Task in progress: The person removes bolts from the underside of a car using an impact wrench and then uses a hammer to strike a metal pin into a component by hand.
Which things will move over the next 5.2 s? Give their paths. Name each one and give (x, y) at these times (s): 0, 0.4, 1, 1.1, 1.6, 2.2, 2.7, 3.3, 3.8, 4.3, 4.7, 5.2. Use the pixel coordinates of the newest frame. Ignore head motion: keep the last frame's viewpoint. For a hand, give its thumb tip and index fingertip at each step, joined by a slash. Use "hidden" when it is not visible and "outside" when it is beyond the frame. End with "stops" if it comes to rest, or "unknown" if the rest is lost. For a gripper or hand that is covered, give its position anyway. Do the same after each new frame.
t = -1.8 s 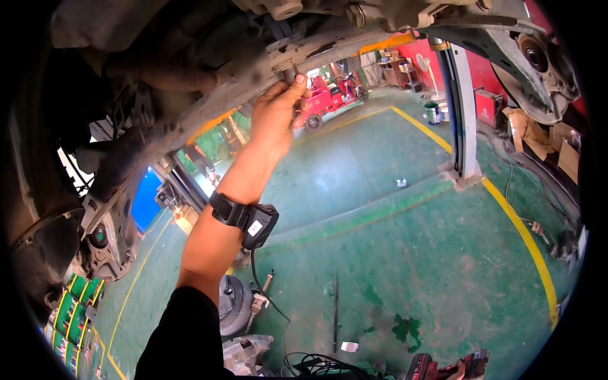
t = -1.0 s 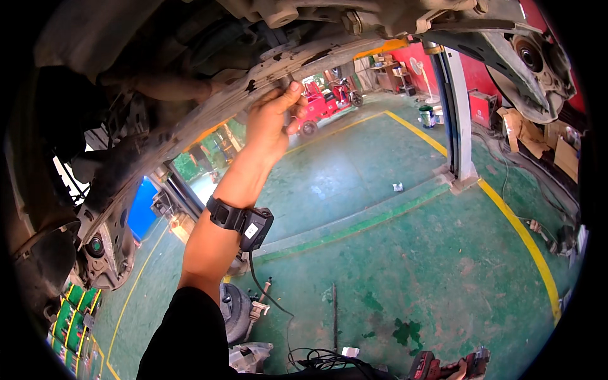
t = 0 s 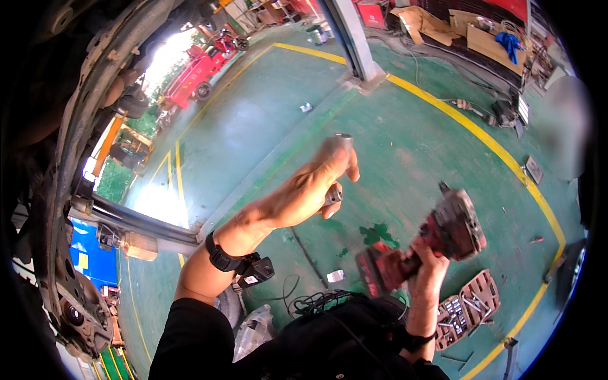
red cordless impact wrench: (435, 241) (383, 217) (361, 221) (362, 220) (360, 220) (359, 212) (342, 203) (295, 178) (300, 178) (321, 195) (329, 200) (332, 200)
dark impact socket: (333, 197) (347, 179) (302, 225) (300, 226) (250, 149) (126, 73) (120, 61) (121, 62) (198, 103) (266, 152) (270, 166) (257, 167)
silver steel socket: (342, 143) (335, 181) (325, 225) (323, 226) (228, 163) (138, 96) hidden hidden (196, 151) (250, 192) (249, 195) (248, 198)
left hand: (338, 148)/(354, 167) (347, 185)/(352, 195) (318, 240)/(327, 209) (322, 244)/(332, 208) (244, 153)/(265, 152) (126, 70)/(137, 66) (119, 59)/(133, 56) (129, 69)/(138, 64) (193, 111)/(206, 104) (253, 162)/(263, 145) (270, 174)/(272, 154) (252, 166)/(259, 161)
right hand: (418, 240)/(424, 233) (345, 234)/(356, 206) (335, 235)/(348, 204) (336, 234)/(346, 207) (334, 228)/(341, 208) (339, 218)/(344, 201) (321, 215)/(323, 196) (275, 204)/(272, 186) (276, 207)/(271, 191) (299, 219)/(298, 208) (307, 221)/(303, 212) (310, 226)/(306, 212)

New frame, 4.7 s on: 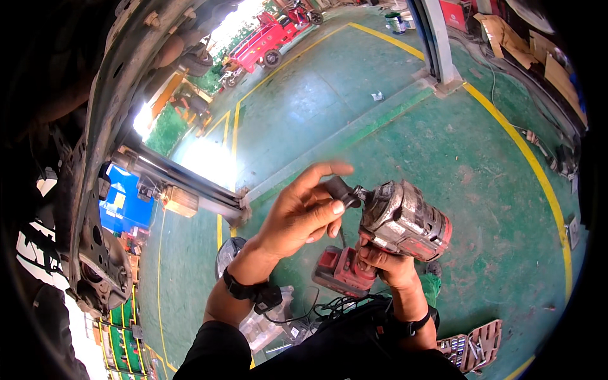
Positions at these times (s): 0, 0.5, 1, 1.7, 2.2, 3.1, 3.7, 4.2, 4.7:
red cordless impact wrench: (391, 234) (395, 236) (416, 243) (456, 339) outside outside hidden hidden hidden
dark impact socket: (341, 192) (326, 190) (317, 216) hidden hidden hidden hidden hidden hidden
silver steel socket: (310, 220) (308, 224) (295, 239) hidden hidden hidden hidden hidden hidden
left hand: (340, 203)/(347, 175) (321, 189)/(329, 180) (303, 207)/(316, 207) (411, 313)/(405, 315) (447, 370)/(426, 373) outside outside/(442, 377) (476, 375)/(446, 375) (476, 371)/(453, 371)
right hand: (362, 251)/(360, 238) (365, 259)/(364, 241) (393, 261)/(388, 243) (435, 359)/(448, 347) outside unknown

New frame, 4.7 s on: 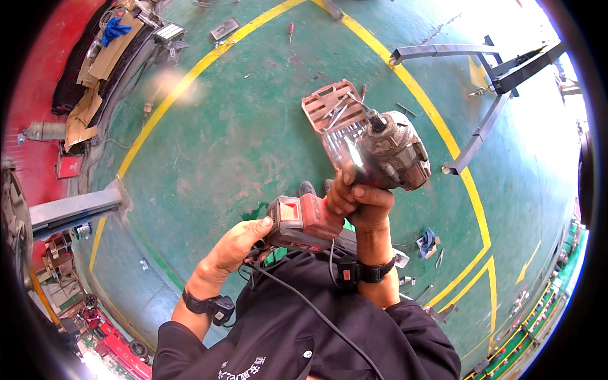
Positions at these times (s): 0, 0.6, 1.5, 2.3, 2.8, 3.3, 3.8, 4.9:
red cordless impact wrench: (372, 169) (355, 175) (265, 184) (248, 217) (210, 293) (166, 375) outside outside
dark impact socket: hidden (217, 212) (170, 216) (189, 269) (168, 337) outside hidden hidden
left hand: (266, 216)/(280, 241) (209, 201)/(227, 201) (149, 214)/(172, 210) (182, 265)/(189, 266) (163, 334)/(163, 334) outside unknown
right hand: (361, 192)/(350, 178) (338, 199)/(328, 186) (262, 229)/(249, 214) (267, 252)/(243, 242) (232, 314)/(226, 311) outside outside unknown

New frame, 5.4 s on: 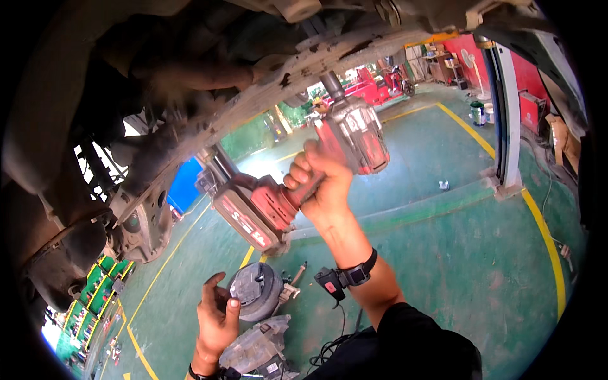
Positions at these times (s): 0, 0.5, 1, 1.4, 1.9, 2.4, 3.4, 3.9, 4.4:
red cordless impact wrench: (333, 160) (342, 167) (347, 245) (351, 251) (372, 325) (413, 326) (365, 164) (338, 164) (348, 130)
dark impact socket: (333, 86) (344, 100) (331, 204) (312, 212) (355, 284) (378, 322) (353, 95) (343, 85) (358, 78)
silver steel socket: hidden hidden hidden hidden hidden hidden (308, 318) (293, 331) (305, 338)
left hand: (239, 298)/(222, 279) (200, 217)/(203, 205) (322, 196)/(328, 193) (299, 207)/(310, 204) (342, 314)/(353, 314) (346, 319)/(361, 319) (301, 306)/(304, 305) (285, 320)/(287, 319) (296, 325)/(299, 325)
right hand: (313, 153)/(313, 152) (328, 167)/(321, 157) (332, 268)/(323, 257) (328, 278)/(325, 264) (384, 329)/(384, 324) (401, 348)/(402, 330) (368, 147)/(356, 140) (356, 131)/(348, 126) (340, 125)/(336, 130)

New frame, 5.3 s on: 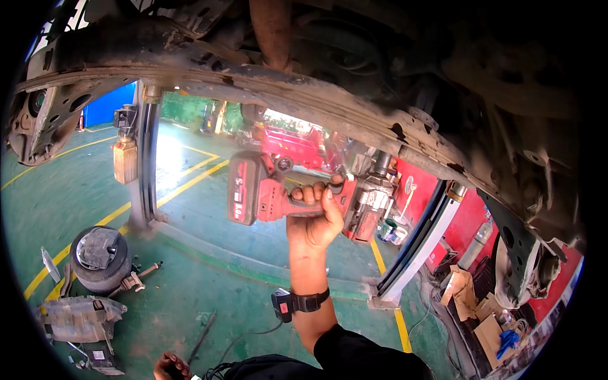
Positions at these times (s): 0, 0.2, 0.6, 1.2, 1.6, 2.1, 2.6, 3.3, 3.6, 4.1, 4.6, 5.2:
red cordless impact wrench: (328, 199) (309, 216) (313, 209) (299, 231) (302, 233) (295, 304) (287, 334) (299, 347) (310, 351) (321, 334) (317, 259) (276, 228)
dark impact socket: (382, 162) (383, 162) (385, 161) (384, 160) (380, 170) (301, 250) (241, 321) (266, 354) (275, 355) (274, 326) (365, 188) (363, 152)
silver steel socket: hidden hidden hidden (184, 378) (175, 375) hidden hidden hidden hidden hidden (182, 340) (158, 374)
left hand: (169, 359)/(171, 358) (171, 358)/(174, 358) (173, 358)/(176, 358) (177, 365)/(180, 366) (164, 356)/(171, 362) (207, 278)/(209, 273) (225, 316)/(235, 315) (261, 350)/(269, 348) (267, 352)/(273, 351) (258, 317)/(258, 321) (171, 313)/(179, 312) (150, 353)/(151, 349)
right hand: (332, 193)/(337, 180) (350, 207)/(349, 196) (344, 203)/(345, 191) (353, 208)/(351, 205) (345, 220)/(344, 209) (296, 316)/(285, 304) (277, 353)/(271, 333) (312, 360)/(315, 350) (324, 362)/(322, 351) (306, 353)/(303, 331) (339, 245)/(330, 234) (338, 199)/(332, 187)

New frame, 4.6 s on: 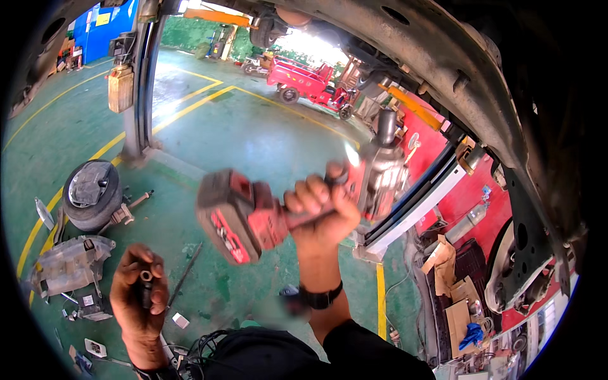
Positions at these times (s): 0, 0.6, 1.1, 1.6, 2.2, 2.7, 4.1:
red cordless impact wrench: (313, 204) (266, 158) (277, 160) (262, 267) (243, 320) (244, 315) outside
dark impact socket: (387, 126) (398, 78) (387, 83) (264, 207) (235, 299) (229, 295) outside
silver steel socket: (146, 294) (129, 329) (145, 333) (173, 343) (183, 336) (189, 332) hidden
left hand: (134, 262)/(144, 259) (121, 305)/(122, 300) (132, 305)/(144, 309) (165, 332)/(171, 332) (186, 327)/(185, 328) (180, 329)/(187, 326) outside
right hand: (343, 192)/(334, 175) (353, 131)/(348, 114) (351, 135)/(340, 126) (272, 253)/(266, 250) (249, 315)/(243, 316) (247, 308)/(242, 310) outside

